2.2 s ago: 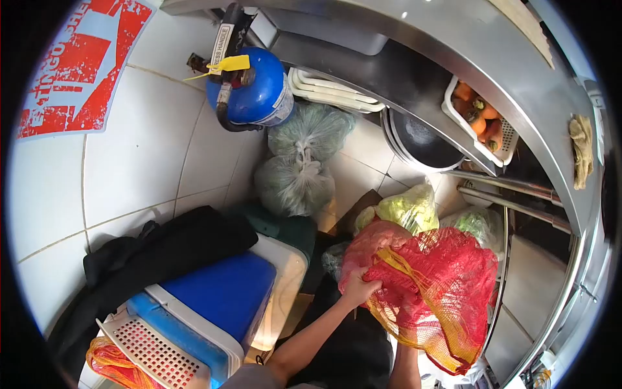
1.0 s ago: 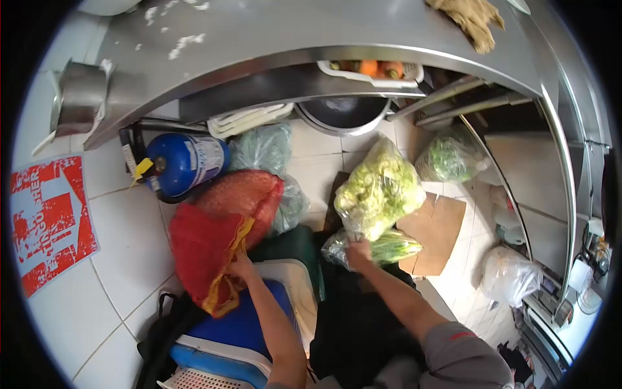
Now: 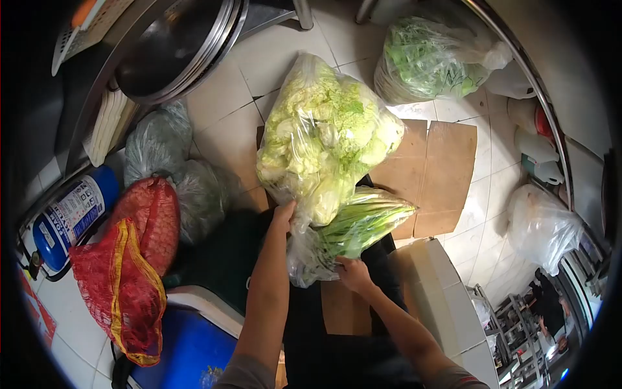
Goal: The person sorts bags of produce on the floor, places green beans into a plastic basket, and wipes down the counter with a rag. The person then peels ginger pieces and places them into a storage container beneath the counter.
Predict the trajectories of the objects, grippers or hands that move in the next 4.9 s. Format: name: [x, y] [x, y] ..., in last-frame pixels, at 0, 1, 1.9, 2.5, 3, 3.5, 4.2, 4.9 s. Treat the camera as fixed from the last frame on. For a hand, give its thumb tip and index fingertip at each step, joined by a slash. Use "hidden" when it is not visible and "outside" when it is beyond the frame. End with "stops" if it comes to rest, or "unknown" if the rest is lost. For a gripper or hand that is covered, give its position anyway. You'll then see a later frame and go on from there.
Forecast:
clear bag of napa cabbage: [326, 141] [266, 118] [215, 133] [217, 144] stops
clear bag of green onions: [358, 226] [304, 210] [253, 202] stops
large clear bag of mixed produce: [432, 60] [432, 60] [432, 60] [432, 56] [425, 119] [412, 151] [415, 149] [422, 145]
green bag of green beans: [423, 58] [423, 58] [423, 58] [423, 59] [426, 116] [416, 158] [421, 157] [423, 156]
left hand: [296, 196]/[295, 208] [146, 277]/[151, 256] [140, 256]/[108, 243] [304, 274]/[260, 251] [362, 272]/[355, 254] [300, 277]/[296, 265] [336, 277]/[333, 262] [455, 215]/[461, 197]
right hand: [337, 270]/[335, 262] [239, 265]/[234, 250] [473, 133]/[492, 126] [485, 78]/[486, 75] [461, 197]/[458, 188] [428, 241]/[436, 239] [441, 233]/[447, 220] [449, 196]/[453, 192]

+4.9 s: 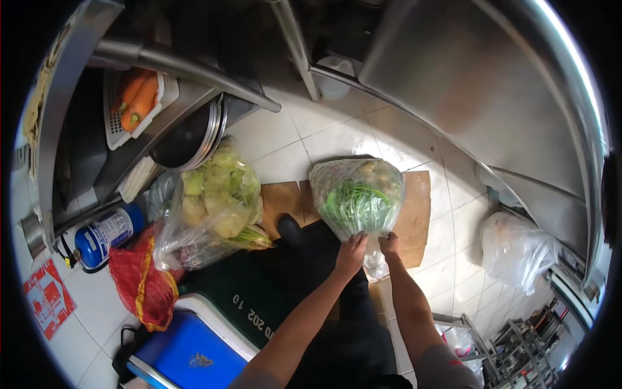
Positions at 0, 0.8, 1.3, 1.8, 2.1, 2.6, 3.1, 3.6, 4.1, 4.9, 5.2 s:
large clear bag of mixed produce: [358, 197] [359, 196] [357, 194] [357, 197] [357, 197] [355, 192] [356, 199] [356, 199] [357, 196] [341, 187] [355, 197]
green bag of green beans: [357, 206] [354, 200] [350, 201] [352, 204] [352, 203] [348, 204] [345, 205] [342, 207] [352, 206] [334, 202] [321, 228]
left hand: [363, 248]/[367, 235] [367, 220]/[373, 208] [369, 219]/[372, 215] [367, 231]/[367, 226] [367, 237]/[363, 229] [350, 247]/[345, 238] [313, 250]/[308, 250] [321, 246]/[316, 249] [318, 246]/[313, 238] [346, 256]/[345, 248] [282, 234]/[291, 227]
right hand: [381, 235]/[389, 232] [396, 247]/[398, 239] [383, 228]/[381, 208] [376, 229]/[375, 226] [375, 227]/[374, 226] [353, 230]/[363, 227] [381, 203]/[389, 205] [355, 219]/[357, 195] [359, 220]/[363, 218] [358, 228]/[359, 231] [343, 257]/[354, 263]

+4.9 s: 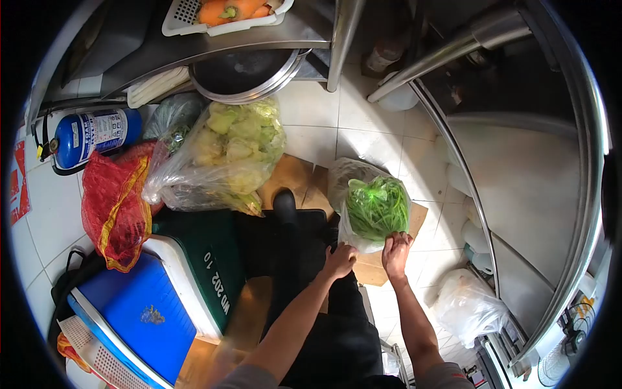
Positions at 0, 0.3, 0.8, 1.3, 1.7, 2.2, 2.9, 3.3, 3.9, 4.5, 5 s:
large clear bag of mixed produce: [358, 190] [255, 181] stops
green bag of green beans: [376, 207] [382, 231] [329, 226] hidden hidden hidden hidden hidden hidden hidden hidden
white perforated plastic basket: [156, 83] [156, 83] [156, 83] [156, 83] [156, 83] [154, 84] [148, 83] stops
stack of cream plastic baskets: [159, 90] [159, 90] [159, 90] [159, 90] [159, 90] [159, 90] [159, 90] [159, 97] [172, 94] stops
left hand: [353, 258]/[353, 249] [321, 218]/[324, 213] [252, 287]/[233, 222] [144, 138]/[144, 129] [125, 170]/[131, 163] [177, 248]/[181, 243] [131, 153]/[134, 146] [146, 107]/[147, 105] [168, 103]/[168, 104] [168, 99]/[161, 110] [172, 100]/[162, 115]
right hand: [390, 239]/[388, 242] [398, 264]/[401, 272] [445, 375]/[416, 379] unknown

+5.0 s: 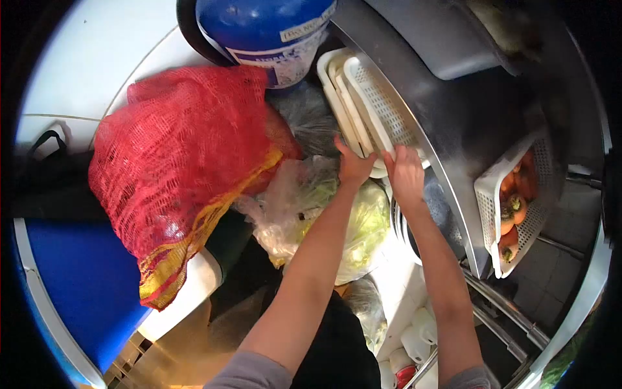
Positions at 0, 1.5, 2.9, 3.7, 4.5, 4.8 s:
white perforated plastic basket: [387, 110] [378, 107] [386, 121] [392, 128] [392, 121] [391, 123]
stack of cream plastic baskets: [350, 109] [353, 114] [361, 129] [358, 121] [366, 124] [360, 121]
left hand: [375, 153]/[339, 134] [380, 156]/[357, 150] [411, 190]/[401, 167] [385, 144]/[381, 137] [373, 134]/[352, 117] [371, 137]/[355, 118]
right hand: [389, 153]/[396, 150] [373, 148]/[386, 143] [383, 156]/[397, 153] [402, 166]/[411, 168] [403, 154]/[412, 155] [397, 158]/[407, 158]

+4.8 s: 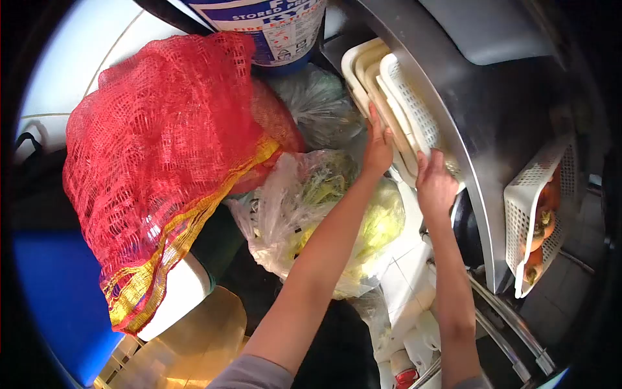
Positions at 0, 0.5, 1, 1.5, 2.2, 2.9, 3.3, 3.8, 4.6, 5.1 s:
white perforated plastic basket: [416, 112] [414, 107] [418, 93] [386, 134] outside hidden hidden hidden hidden hidden
stack of cream plastic baskets: [377, 107] [373, 97] [370, 88] [432, 139] stops
left hand: [389, 127]/[370, 104] [403, 129]/[377, 105] [392, 123]/[354, 112] [346, 192]/[351, 180] outside unknown
right hand: [421, 155]/[432, 156] [416, 141]/[425, 139] [413, 130]/[423, 131] [381, 207]/[385, 197] unknown

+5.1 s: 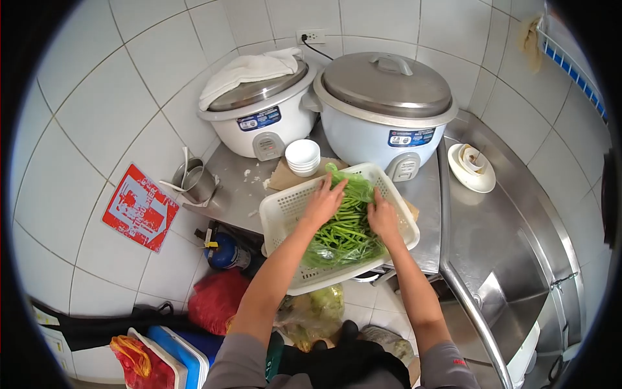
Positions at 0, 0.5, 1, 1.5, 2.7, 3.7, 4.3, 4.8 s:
green bag of green beans: [343, 224] [340, 225] [342, 230] [336, 234] [320, 249] [131, 370] [129, 363] [129, 363]
white perforated plastic basket: [337, 229] [337, 229] [337, 229] [336, 236] [311, 255] [133, 368] stops
left hand: [341, 194]/[344, 178] [314, 183]/[314, 180] [313, 212]/[300, 195] [313, 231]/[313, 205] [277, 276]/[273, 275] outside [258, 360]/[258, 361] [265, 362]/[259, 353]
right hand: [370, 205]/[377, 188] [375, 204]/[378, 193] [364, 207]/[368, 180] [366, 221]/[353, 192] [407, 207]/[411, 197] [151, 356]/[154, 347] [297, 347]/[301, 347] [316, 329]/[321, 321]

